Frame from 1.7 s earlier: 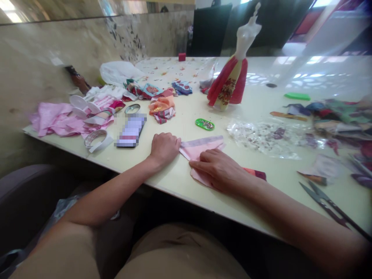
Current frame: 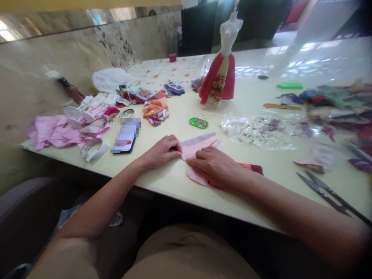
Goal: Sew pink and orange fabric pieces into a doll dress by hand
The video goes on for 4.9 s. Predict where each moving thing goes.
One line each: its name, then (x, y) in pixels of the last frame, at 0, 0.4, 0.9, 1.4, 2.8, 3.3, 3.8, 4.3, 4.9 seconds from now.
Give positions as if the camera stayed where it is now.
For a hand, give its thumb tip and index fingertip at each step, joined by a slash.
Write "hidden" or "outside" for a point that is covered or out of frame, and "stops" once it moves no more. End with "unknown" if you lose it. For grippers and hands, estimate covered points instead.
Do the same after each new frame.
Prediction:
left hand: (182, 153)/(181, 154) (181, 153)/(179, 154) (180, 151)/(178, 152) (184, 154)/(182, 156) (180, 145)/(179, 144) (176, 146)/(173, 143) (180, 142)/(180, 130) (198, 140)/(198, 125) (181, 147)/(174, 144)
right hand: (196, 168)/(190, 167) (197, 168)/(192, 168) (196, 167)/(192, 169) (197, 166)/(193, 167) (196, 168)/(190, 168) (192, 170)/(190, 169) (192, 171)/(190, 169) (204, 160)/(194, 164) (202, 162)/(201, 168)

